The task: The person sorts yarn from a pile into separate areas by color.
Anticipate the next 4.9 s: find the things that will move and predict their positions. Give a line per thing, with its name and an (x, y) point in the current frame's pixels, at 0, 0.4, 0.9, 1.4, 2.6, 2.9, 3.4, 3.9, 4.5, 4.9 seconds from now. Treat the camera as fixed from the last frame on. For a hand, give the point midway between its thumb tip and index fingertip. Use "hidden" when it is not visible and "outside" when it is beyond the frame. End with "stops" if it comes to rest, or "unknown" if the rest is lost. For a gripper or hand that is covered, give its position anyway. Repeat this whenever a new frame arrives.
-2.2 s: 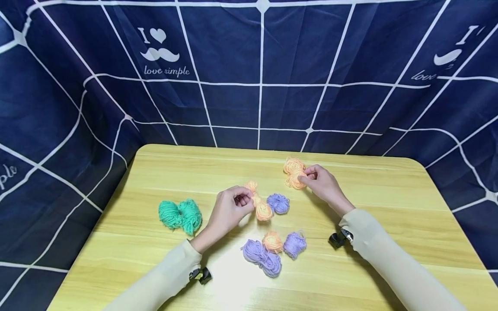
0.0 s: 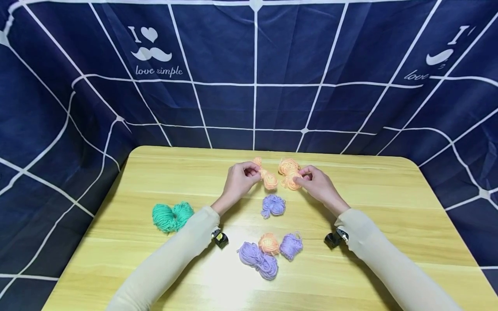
left hand: (266, 174) (270, 173) (274, 174) stops
right hand: (305, 177) (305, 177) (304, 177) (305, 177) (312, 180) (314, 187) (318, 195) (316, 210) (311, 226) (304, 238)

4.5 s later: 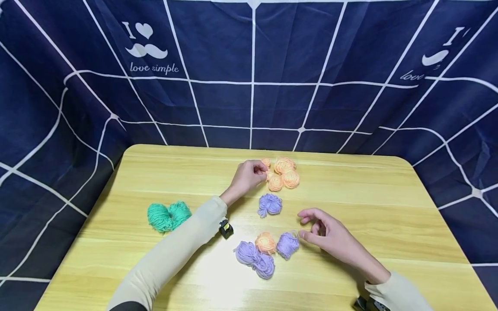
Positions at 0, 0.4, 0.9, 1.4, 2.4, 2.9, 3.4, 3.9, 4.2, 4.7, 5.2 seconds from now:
left hand: (272, 176) (273, 176) (273, 174) (272, 174) (267, 180) (265, 186) (265, 191) (263, 201) (263, 206) (266, 217) (275, 231)
right hand: (307, 226) (300, 237) (295, 244) stops

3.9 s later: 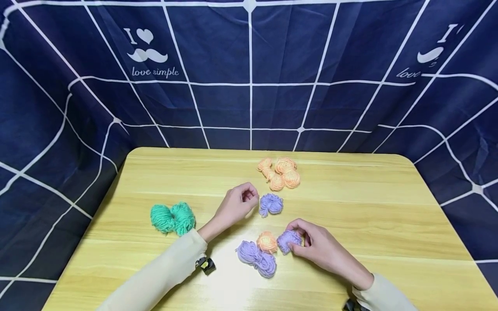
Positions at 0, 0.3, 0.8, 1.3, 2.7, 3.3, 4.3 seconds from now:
left hand: (263, 200) (263, 206) (266, 216) (275, 229) (276, 245) stops
right hand: (295, 241) (295, 242) (297, 242) (297, 242) (298, 243) (304, 245) (308, 241)

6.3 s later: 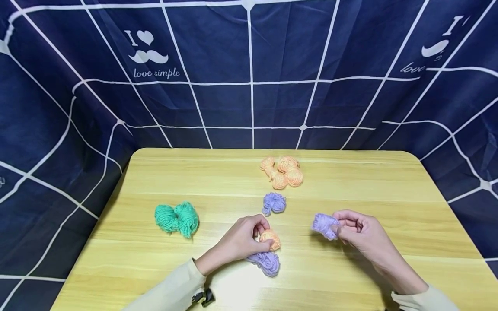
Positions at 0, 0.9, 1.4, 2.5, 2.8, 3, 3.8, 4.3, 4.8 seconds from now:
round peach yarn ball: (270, 240) (271, 240) (271, 240) (271, 240) (271, 241) (269, 240) (270, 235) (269, 228) (268, 223)
lavender yarn ball: (326, 226) (349, 226) (361, 227) (371, 231) stops
left hand: (277, 241) (278, 241) (279, 242) (279, 243) (278, 243) (276, 244) (277, 236) (277, 230) (276, 225)
right hand: (341, 227) (367, 227) (380, 229) (388, 235) (391, 235) stops

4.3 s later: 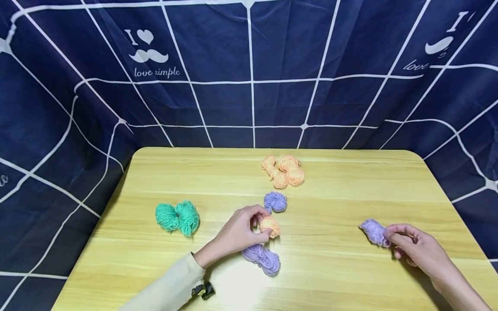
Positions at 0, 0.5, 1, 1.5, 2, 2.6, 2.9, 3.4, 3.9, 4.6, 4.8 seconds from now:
round peach yarn ball: (269, 227) (268, 223) (268, 220) (268, 214) (269, 208) (270, 200) (269, 195) (267, 187) (266, 178) (268, 173) (268, 171)
left hand: (278, 229) (276, 224) (277, 221) (275, 216) (276, 208) (278, 201) (277, 195) (275, 187) (274, 179) (275, 172) (277, 171)

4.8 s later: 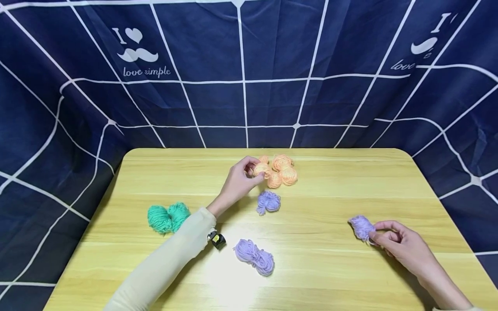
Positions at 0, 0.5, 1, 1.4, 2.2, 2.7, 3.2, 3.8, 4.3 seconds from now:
round peach yarn ball: (261, 170) (266, 168) (271, 166) (271, 167) stops
left hand: (270, 171) (274, 168) (277, 166) (278, 166) stops
right hand: (382, 235) (381, 234) (379, 228) (377, 227) (380, 224) (371, 224) (353, 220) (334, 213) (316, 214)

